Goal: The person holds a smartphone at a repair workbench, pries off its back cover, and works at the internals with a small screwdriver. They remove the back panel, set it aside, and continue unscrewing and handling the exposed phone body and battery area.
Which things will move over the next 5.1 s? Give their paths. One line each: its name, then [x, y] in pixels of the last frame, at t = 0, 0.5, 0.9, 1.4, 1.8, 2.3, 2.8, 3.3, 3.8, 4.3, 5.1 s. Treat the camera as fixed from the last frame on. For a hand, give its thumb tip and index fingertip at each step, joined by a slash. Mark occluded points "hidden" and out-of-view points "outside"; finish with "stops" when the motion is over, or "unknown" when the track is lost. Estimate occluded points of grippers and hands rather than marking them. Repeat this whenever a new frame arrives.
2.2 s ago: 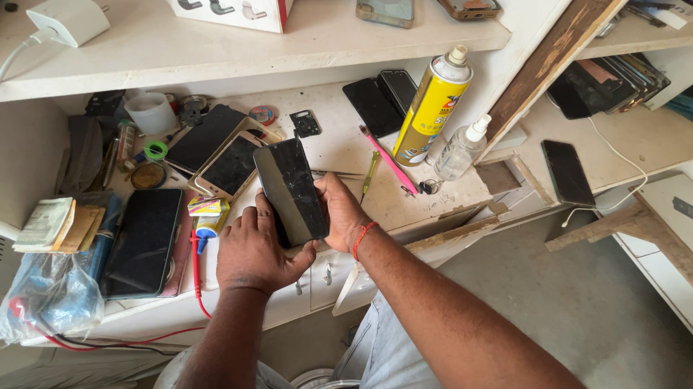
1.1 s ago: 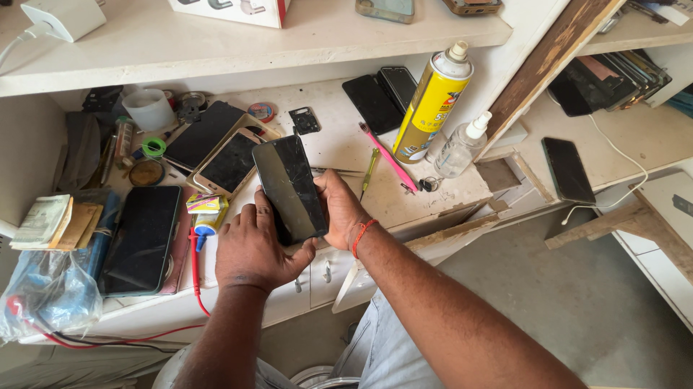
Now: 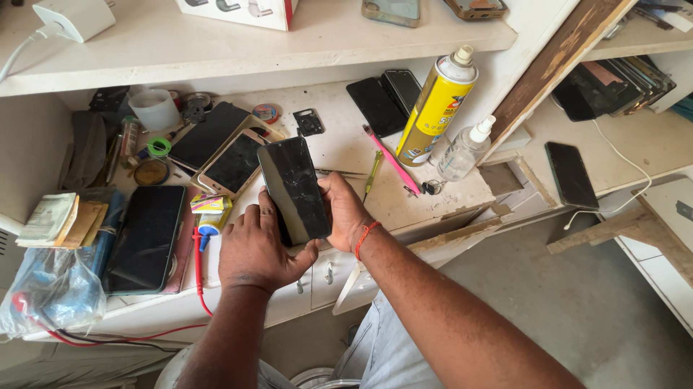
black smartphone with cracked screen: [295, 190] [295, 190] [292, 194] [320, 160] [349, 124] [329, 110] stops
rose-gold smartphone with black screen: [209, 135] [209, 135] [209, 135] [209, 135] [209, 135] [209, 135] [224, 123] [225, 128] [226, 130] [263, 151] [326, 188]
left hand: [315, 247]/[259, 190] [316, 248]/[258, 189] [320, 248]/[262, 192] [321, 239]/[274, 195] [318, 239]/[278, 202] [316, 240]/[282, 205] [315, 249]/[289, 223] [313, 251]/[294, 222] [317, 249]/[293, 206] [313, 240]/[281, 201] [308, 233]/[288, 228]
right hand: [322, 176]/[295, 185] [322, 177]/[296, 187] [304, 196]/[296, 190] [340, 172]/[338, 158] [357, 133]/[368, 119] [323, 128]/[328, 109] [194, 176]/[189, 152] [196, 179]/[194, 161] [200, 179]/[201, 171] [202, 120]/[209, 114] [369, 171]/[356, 177]

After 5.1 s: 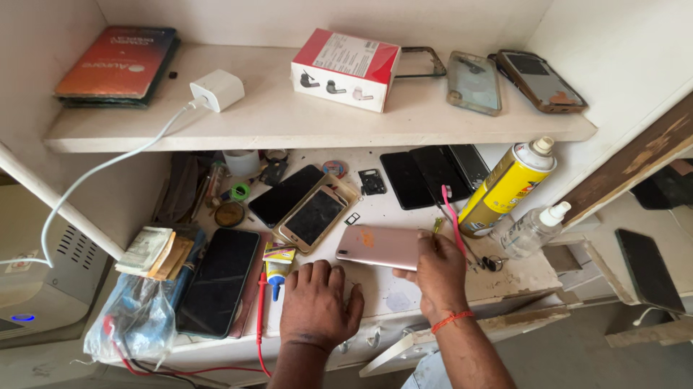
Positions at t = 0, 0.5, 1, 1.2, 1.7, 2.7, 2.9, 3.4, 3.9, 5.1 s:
rose-gold smartphone with black screen: [381, 246] [334, 221] [345, 237] [327, 222] [360, 251] [373, 259] [368, 258] [365, 257] [369, 261] [370, 256]
left hand: [357, 289]/[337, 280] [357, 292]/[337, 282] [356, 291]/[337, 283] [356, 295]/[337, 281] [353, 275]/[305, 233] [337, 273]/[323, 251] [333, 272]/[323, 249] [345, 272]/[331, 249] [346, 274]/[332, 257] [350, 272]/[335, 260]
right hand: [423, 234]/[409, 238] [378, 221]/[369, 220] [384, 235]/[376, 234] [366, 220]/[360, 218] [403, 244]/[396, 234] [397, 270]/[404, 257] [392, 269]/[399, 260] [389, 268]/[386, 251] [389, 251]/[380, 245] [375, 208]/[370, 208]

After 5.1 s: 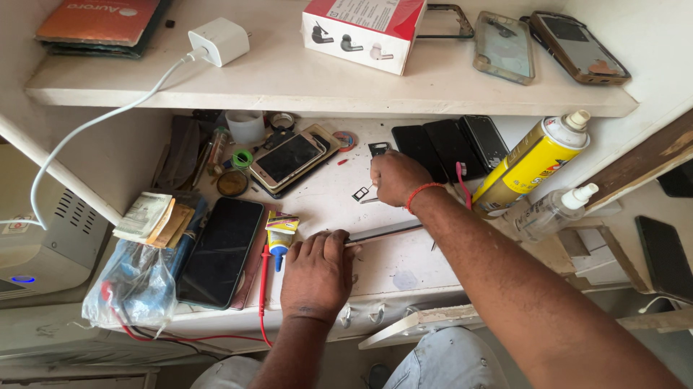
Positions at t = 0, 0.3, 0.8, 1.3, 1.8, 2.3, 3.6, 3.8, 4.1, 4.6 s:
rose-gold smartphone with black screen: [377, 232] [378, 232] [383, 230] [373, 233] [359, 236] [363, 237] [376, 229] stops
SIM ejector pin: hidden hidden [376, 177] [388, 226] [361, 240] [359, 239] [357, 244] [352, 243] stops
right hand: [382, 184]/[377, 183] [386, 188]/[380, 185] [380, 180]/[387, 179] [398, 227]/[390, 221] [369, 243]/[368, 234] [369, 240]/[368, 235] [368, 244]/[364, 236] [364, 243]/[360, 235] [360, 242]/[356, 236] [355, 240]/[356, 242]

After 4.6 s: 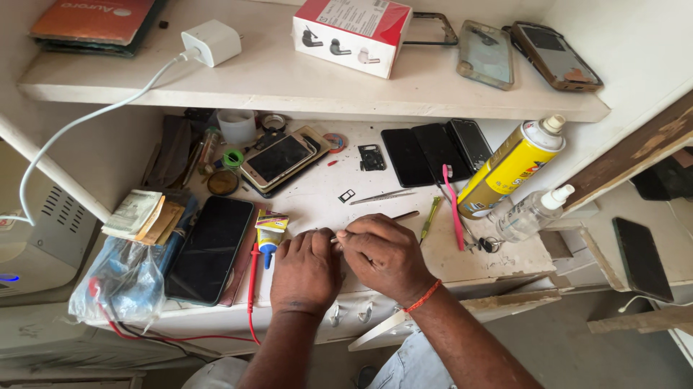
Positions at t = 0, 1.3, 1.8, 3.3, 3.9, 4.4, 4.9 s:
rose-gold smartphone with black screen: [368, 226] [356, 235] [350, 236] [372, 234] stops
SIM ejector pin: [337, 239] [353, 211] hidden hidden hidden hidden hidden
left hand: [336, 249]/[327, 235] [343, 247]/[330, 236] [343, 248]/[330, 234] [338, 261]/[344, 233] stops
right hand: [344, 240]/[345, 241] [357, 212]/[354, 209] [358, 233]/[356, 225] [381, 263]/[370, 258] [371, 265]/[367, 272] [361, 259]/[352, 269] [368, 262]/[364, 276]

